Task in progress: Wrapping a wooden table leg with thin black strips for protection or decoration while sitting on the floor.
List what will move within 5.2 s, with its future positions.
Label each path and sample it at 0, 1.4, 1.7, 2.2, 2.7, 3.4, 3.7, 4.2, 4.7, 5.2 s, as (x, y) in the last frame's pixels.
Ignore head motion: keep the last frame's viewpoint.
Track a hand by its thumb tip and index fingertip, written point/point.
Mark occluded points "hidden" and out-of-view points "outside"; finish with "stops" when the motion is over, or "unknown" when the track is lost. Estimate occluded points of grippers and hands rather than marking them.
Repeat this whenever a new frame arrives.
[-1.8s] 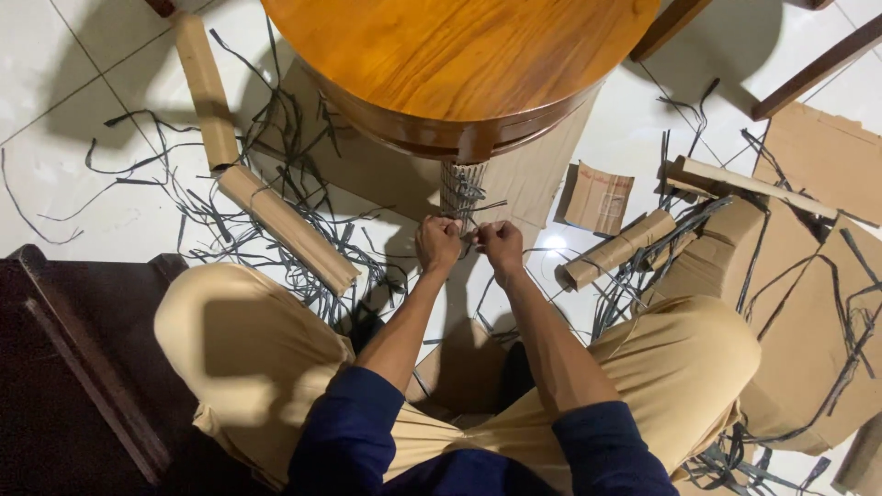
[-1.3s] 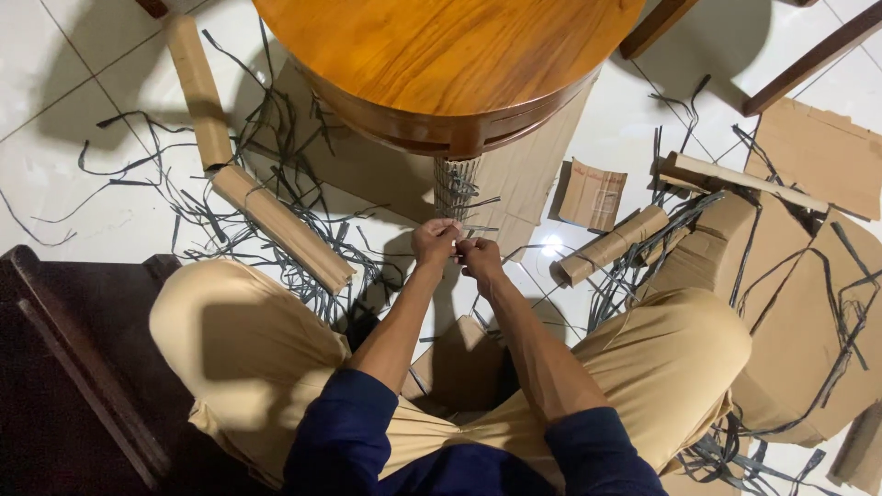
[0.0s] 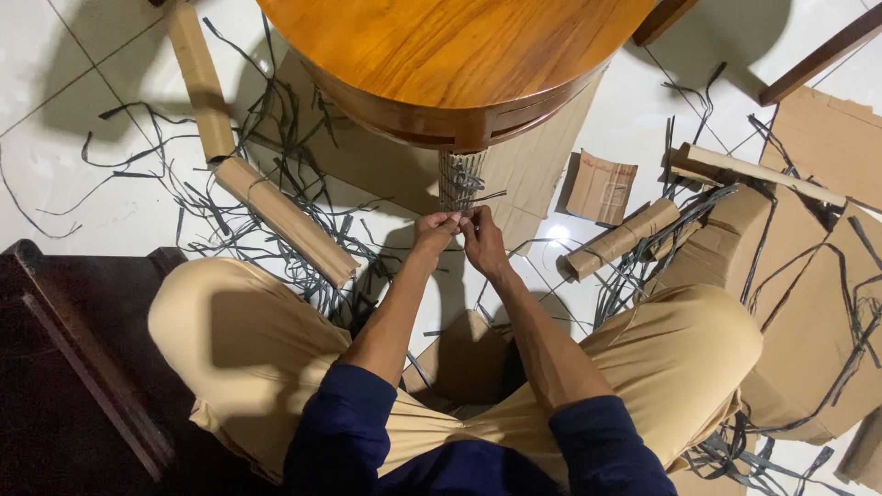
left hand: (458, 214)/(457, 216) (457, 215)/(457, 218) (451, 216)/(450, 222) (452, 222)/(450, 213) (443, 214)/(442, 213) (426, 248)/(415, 238) (409, 260)/(385, 243) (381, 253)/(376, 251) (401, 255)/(384, 246) (378, 249)/(377, 249)
right hand: (464, 216)/(467, 217) (465, 220)/(464, 217) (456, 228)/(456, 217) (461, 216)/(459, 216) (472, 208)/(467, 215) (492, 226)/(501, 223) (447, 260)/(456, 258) (436, 255)/(445, 252) stops

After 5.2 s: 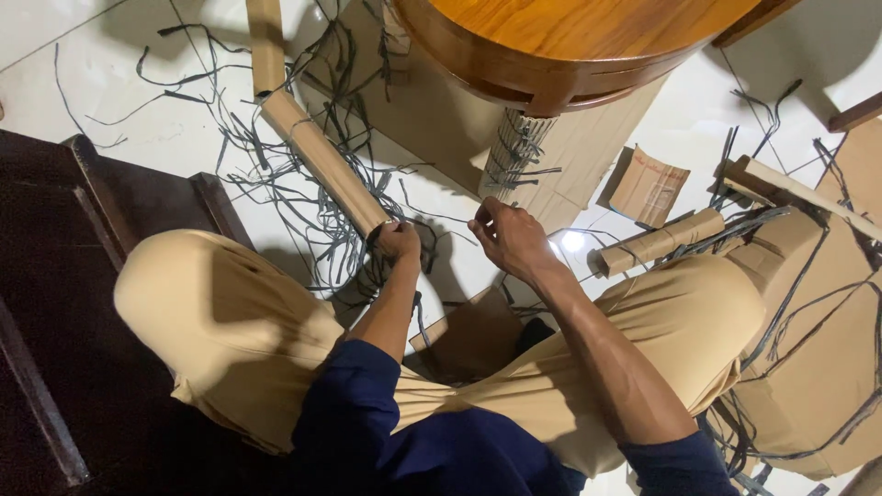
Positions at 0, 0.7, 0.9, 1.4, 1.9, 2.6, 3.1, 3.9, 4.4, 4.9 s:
thin black strip: (425, 237) (485, 230) (500, 231) (538, 202) (491, 228) (484, 231) (488, 227) (492, 211) stops
left hand: (401, 222)/(400, 222) (492, 240)/(491, 228) (494, 256)/(494, 249) (459, 208)/(457, 215) (458, 224)/(451, 226) (457, 226)/(462, 223) (470, 237)/(476, 233) (480, 213)/(487, 208) (481, 213)/(484, 210) (489, 209)/(484, 221)
right hand: (475, 227)/(481, 226) (483, 209)/(476, 217) (519, 216)/(516, 220) (556, 202)/(546, 197) (512, 207)/(509, 206) (507, 226)/(500, 219) (497, 220)/(496, 220) (494, 226)/(489, 223) (497, 221)/(495, 219) (498, 216)/(496, 217)

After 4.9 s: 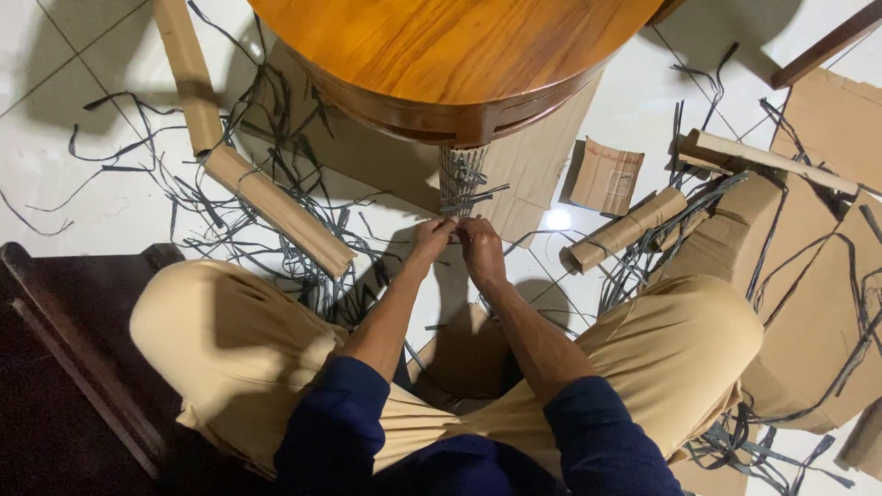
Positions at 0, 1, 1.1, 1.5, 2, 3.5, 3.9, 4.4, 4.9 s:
left hand: (456, 219)/(453, 231) (424, 226)/(426, 225) (424, 227)/(427, 224) (451, 229)/(445, 229) (450, 228)/(445, 229) (457, 230)/(454, 228) (457, 229)/(453, 233) (459, 227)/(447, 232) (451, 230)/(450, 225)
right hand: (457, 231)/(455, 231) (488, 222)/(487, 223) (487, 224)/(486, 223) (490, 216)/(487, 223) (461, 222)/(463, 226) (461, 224)/(464, 227) (461, 232)/(462, 233) (457, 240)/(458, 235) (457, 224)/(459, 231)

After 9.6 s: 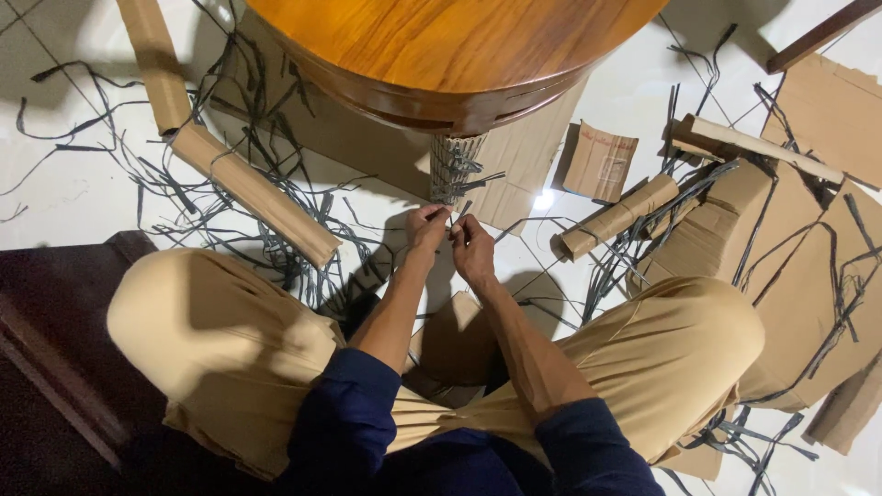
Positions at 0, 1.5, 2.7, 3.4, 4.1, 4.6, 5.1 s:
round wooden table: (455, 44) (455, 44) outside outside outside outside (376, 3)
flat cardboard sheet: (404, 143) (404, 143) (482, 116) (460, 126) (451, 121) (443, 134) (428, 143)
thin black strip: (456, 220) (469, 202) hidden hidden hidden hidden hidden
left hand: (452, 207)/(445, 209) outside outside outside outside outside outside
right hand: (456, 225)/(453, 232) (634, 80)/(622, 75) (560, 35)/(537, 23) outside outside (511, 89)/(500, 77) (528, 59)/(507, 72)

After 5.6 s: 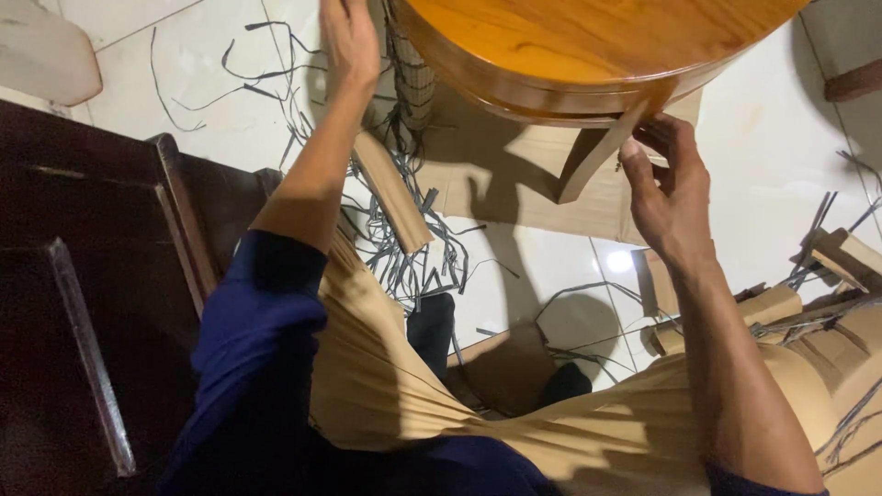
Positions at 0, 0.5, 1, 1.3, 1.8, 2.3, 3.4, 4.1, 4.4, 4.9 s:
rolled cardboard tube: (390, 190) (374, 178) (420, 226) (483, 282) (516, 301) (631, 386) (631, 401) stops
long folded cardboard sleeve: (353, 90) (353, 90) (353, 90) (353, 90) (353, 90) (323, 83) (325, 62) (312, 100) (309, 108) (303, 100)
left hand: outside (422, 187)/(372, 188) (469, 197)/(472, 225) (541, 298)/(525, 308) (328, 163)/(331, 142) (343, 167)/(338, 145) (322, 159)/(308, 129) (321, 179)/(294, 159) (337, 182)/(295, 162) (314, 168)/(293, 165)
right hand: (622, 143)/(640, 121) (612, 223)/(626, 195) (590, 224)/(600, 208) (512, 268)/(535, 239) (545, 337)/(541, 299) (640, 405)/(669, 373) (557, 340)/(565, 319) (557, 333)/(566, 307) (578, 370)/(581, 346) (669, 373)/(670, 344)

